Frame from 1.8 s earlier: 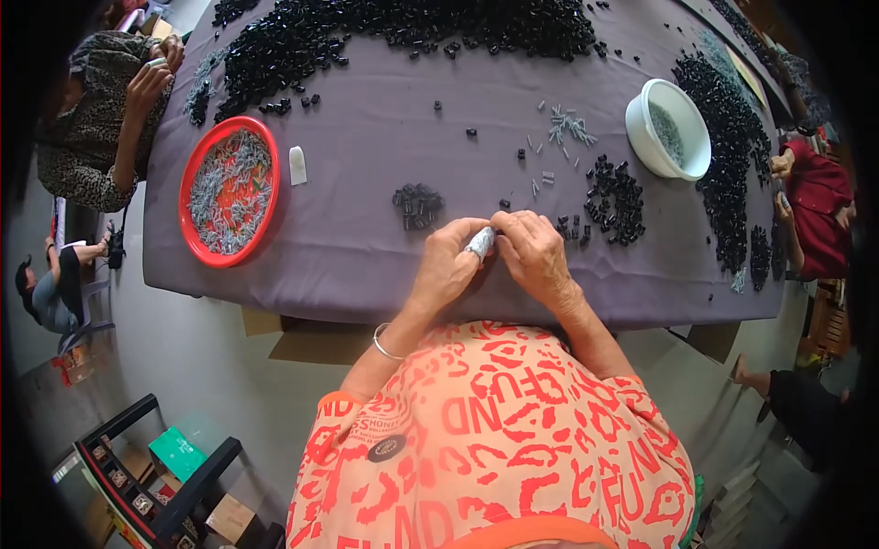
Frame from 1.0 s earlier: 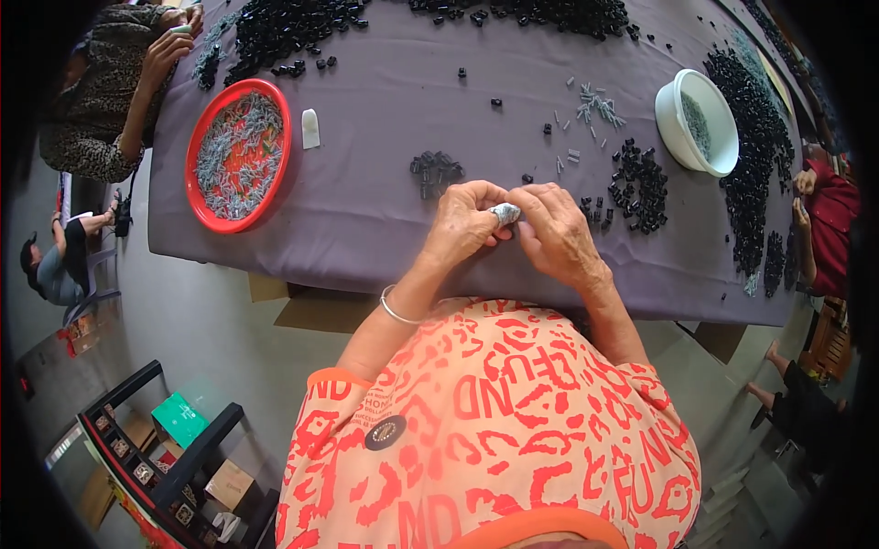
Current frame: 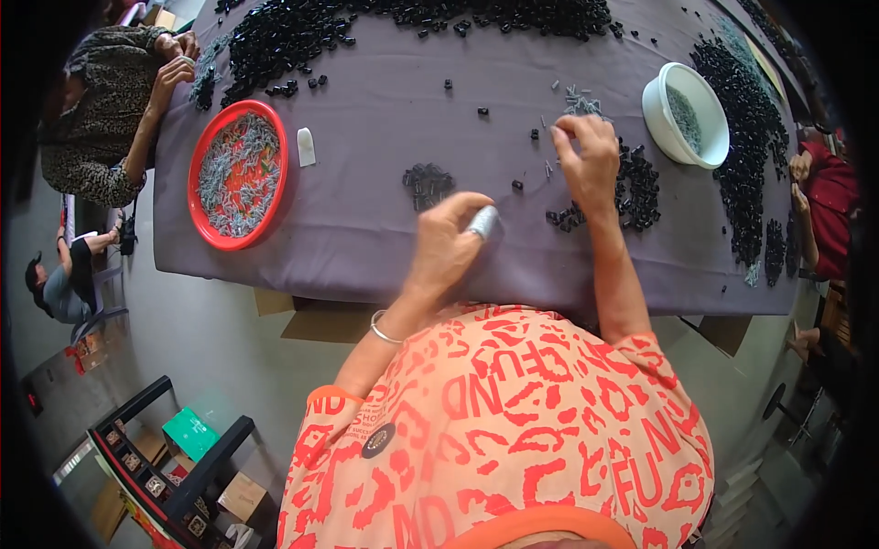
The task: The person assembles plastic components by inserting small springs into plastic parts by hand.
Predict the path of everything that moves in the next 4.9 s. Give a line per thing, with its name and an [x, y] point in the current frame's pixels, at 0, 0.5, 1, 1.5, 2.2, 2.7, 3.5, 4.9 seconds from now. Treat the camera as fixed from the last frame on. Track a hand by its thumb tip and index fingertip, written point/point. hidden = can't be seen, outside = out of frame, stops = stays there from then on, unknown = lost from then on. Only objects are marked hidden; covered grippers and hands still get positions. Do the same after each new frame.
small black plastic cap: [518, 184] [518, 184] hidden hidden [524, 207] [519, 213] [513, 215] [513, 219]
small grey spring: hidden hidden [563, 196] [563, 204] [529, 209] [527, 215] [517, 217] [520, 218]
left hand: [490, 221]/[493, 208] [428, 182]/[429, 164] [510, 186]/[517, 172] [506, 180]/[516, 167] [507, 209]/[516, 196] [506, 215]/[512, 203] [504, 217]/[509, 209] [495, 214]/[507, 204]
right hand: [556, 132]/[562, 128] [572, 142]/[577, 139] [564, 196]/[566, 192] [567, 208]/[569, 205] [537, 216]/[539, 211] [535, 218]/[538, 214] [524, 224]/[526, 215] [503, 119]/[498, 109]

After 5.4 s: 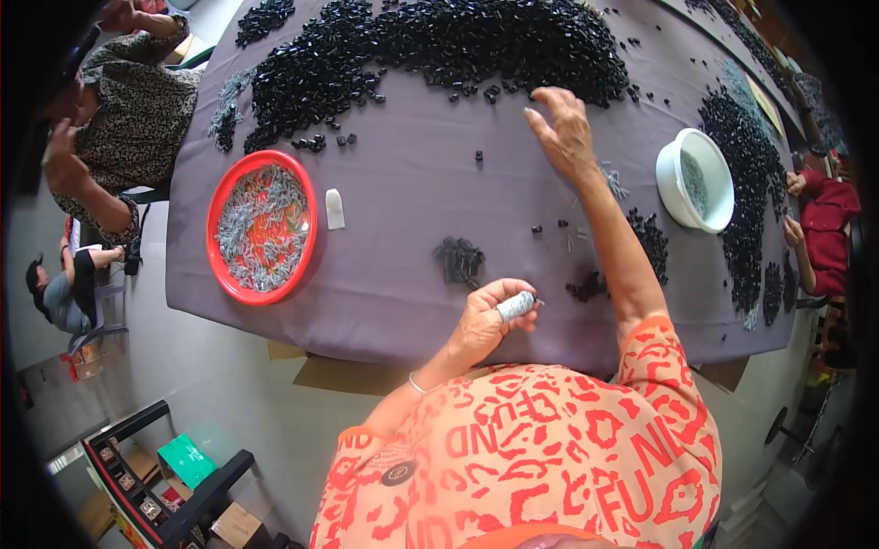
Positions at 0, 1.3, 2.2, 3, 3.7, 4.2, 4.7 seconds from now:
small black plastic cap: [534, 302] [537, 296] [533, 298] [532, 288] [534, 285] [535, 284] [548, 280]
small grey spring: [541, 303] [544, 296] [540, 296] [539, 288] [541, 284] [541, 285] [556, 280]
handful of black plastic caps: [552, 93] [526, 209] [556, 250] stops
small black plastic cap: hidden hidden hidden hidden hidden [556, 255] [574, 275]
left hand: [521, 299]/[529, 290] [523, 291]/[531, 281] [517, 293]/[526, 283] [516, 286]/[525, 278] [522, 282]/[528, 275] [519, 280]/[527, 274] [531, 282]/[537, 268]
right hand: [527, 114]/[533, 94] [525, 216]/[519, 209] [468, 174]/[467, 157] [550, 220]/[551, 211] [542, 218]/[544, 209] [564, 260]/[555, 243] [584, 278]/[580, 263]

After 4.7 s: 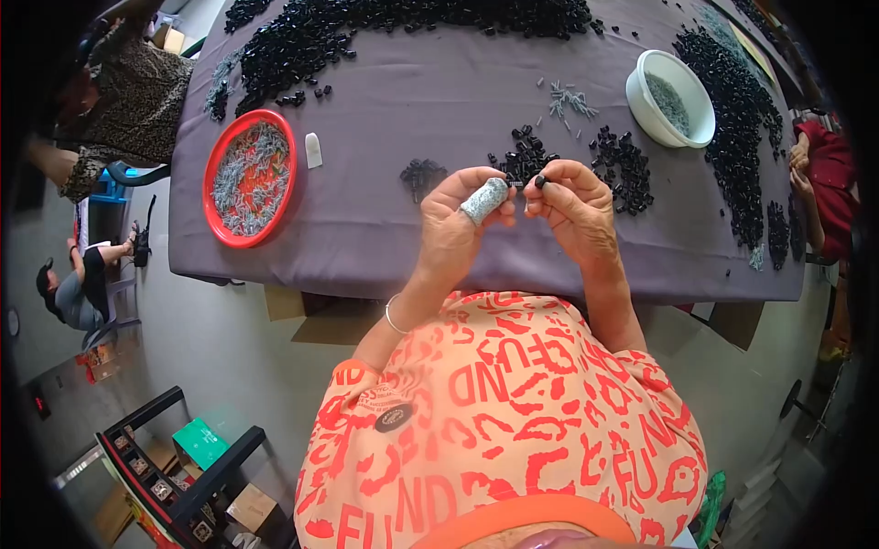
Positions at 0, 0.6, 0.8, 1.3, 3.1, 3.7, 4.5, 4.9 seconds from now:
small black plastic cap: [510, 184] [508, 193] [508, 194] [510, 199] [511, 213] hidden hidden hidden
small black plastic cap: [540, 181] [538, 189] [536, 191] [535, 196] [515, 209] [506, 204] hidden hidden
left hand: [491, 186]/[497, 174] [490, 198]/[498, 186] [493, 199]/[499, 186] [499, 207]/[499, 191] [504, 220]/[507, 205] [480, 204]/[482, 192] [499, 215]/[499, 209] [500, 209]/[495, 196]
right hand: [551, 184]/[544, 168] [537, 194]/[534, 181] [541, 196]/[538, 181] [538, 205]/[539, 188] [521, 213]/[522, 204] [512, 206]/[516, 191] [483, 219]/[474, 186] [461, 223]/[450, 180]

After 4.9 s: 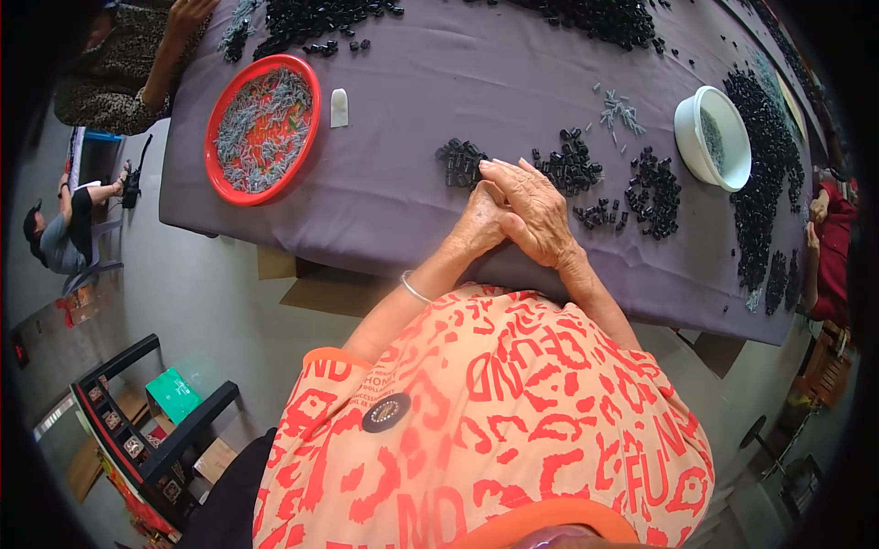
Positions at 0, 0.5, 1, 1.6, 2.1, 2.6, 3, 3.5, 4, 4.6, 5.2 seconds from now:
left hand: [531, 208]/[527, 192] [533, 208]/[525, 189] [472, 167]/[477, 155] [493, 181]/[499, 171] [513, 166]/[518, 150] [547, 157]/[543, 148] [535, 158]/[539, 145] [517, 169]/[526, 146] [519, 150]/[528, 142] [526, 151]/[540, 148] [531, 147]/[532, 139]
right hand: [495, 218]/[488, 168] [504, 219]/[494, 173] [618, 178]/[620, 171] [609, 184]/[612, 181] [590, 191]/[597, 187] [585, 185]/[591, 178] [590, 186]/[595, 181] [601, 197]/[601, 186] [586, 204]/[590, 192] [594, 210]/[594, 197] [584, 210]/[584, 202]

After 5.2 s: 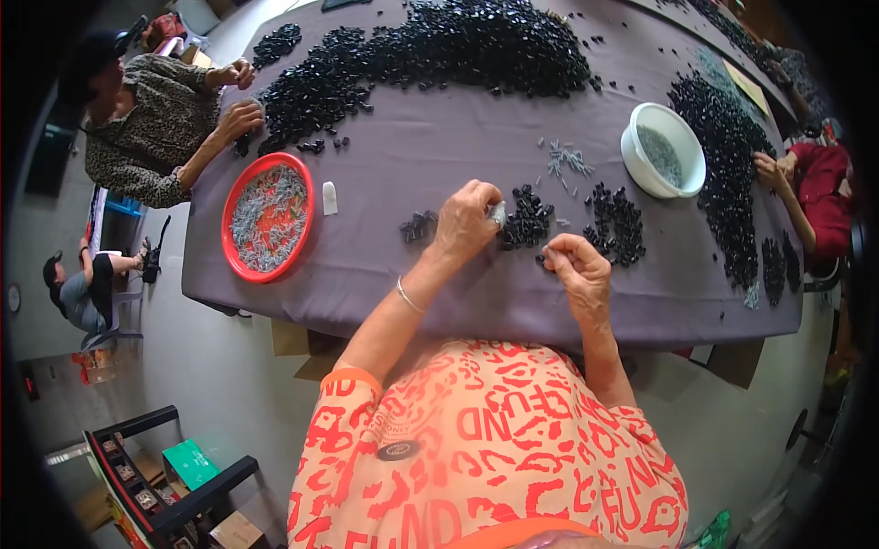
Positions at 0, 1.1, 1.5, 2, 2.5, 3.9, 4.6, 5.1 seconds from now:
small black plastic cap: hidden [520, 245] [513, 251] [511, 258] [508, 258] [499, 255] [487, 258] [486, 257]
small grey spring: [545, 251] [523, 245] [520, 250] [513, 258] [508, 259] [503, 256] [494, 258] [493, 258]
small black plastic cap: hidden [462, 209] [462, 209] [462, 209] [462, 209] [462, 209] [461, 210] [494, 215]
left hand: [496, 206]/[495, 199] [507, 242]/[510, 236] [500, 252]/[504, 246] [502, 259]/[503, 251] [500, 261]/[499, 253] [484, 255]/[493, 249] [470, 258]/[477, 253] [468, 256]/[478, 250]
right hand: [549, 252]/[548, 245] [532, 248]/[532, 242] [528, 255]/[528, 249] [524, 262]/[523, 255] [519, 259]/[517, 254] [508, 263]/[511, 254] [480, 211]/[470, 199] [500, 223]/[495, 209]

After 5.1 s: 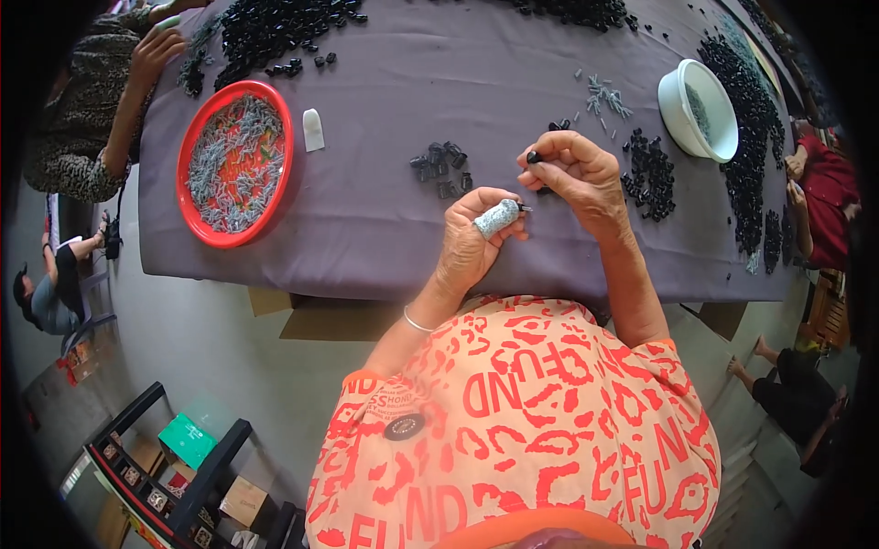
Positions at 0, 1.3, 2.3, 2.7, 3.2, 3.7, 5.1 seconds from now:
small black plastic cap: [521, 207] [502, 149] [558, 204] [556, 211] [560, 217] [552, 218] hidden
small grey spring: [529, 209] [508, 146] [566, 205] [566, 212] [564, 217] hidden hidden
small black plastic cap: hidden [580, 144] [592, 200] [589, 215] [571, 218] [559, 217] hidden
left hand: [500, 205]/[509, 197] [486, 154]/[487, 143] [543, 204]/[547, 195] [547, 211]/[544, 200] [549, 223]/[545, 206] [543, 227]/[539, 209] [522, 210]/[527, 205]
right hand: [537, 167]/[532, 150] [591, 154]/[585, 140] [590, 204]/[592, 183] [589, 222]/[593, 202] [576, 229]/[576, 210] [568, 227]/[565, 211] [538, 212]/[533, 196]

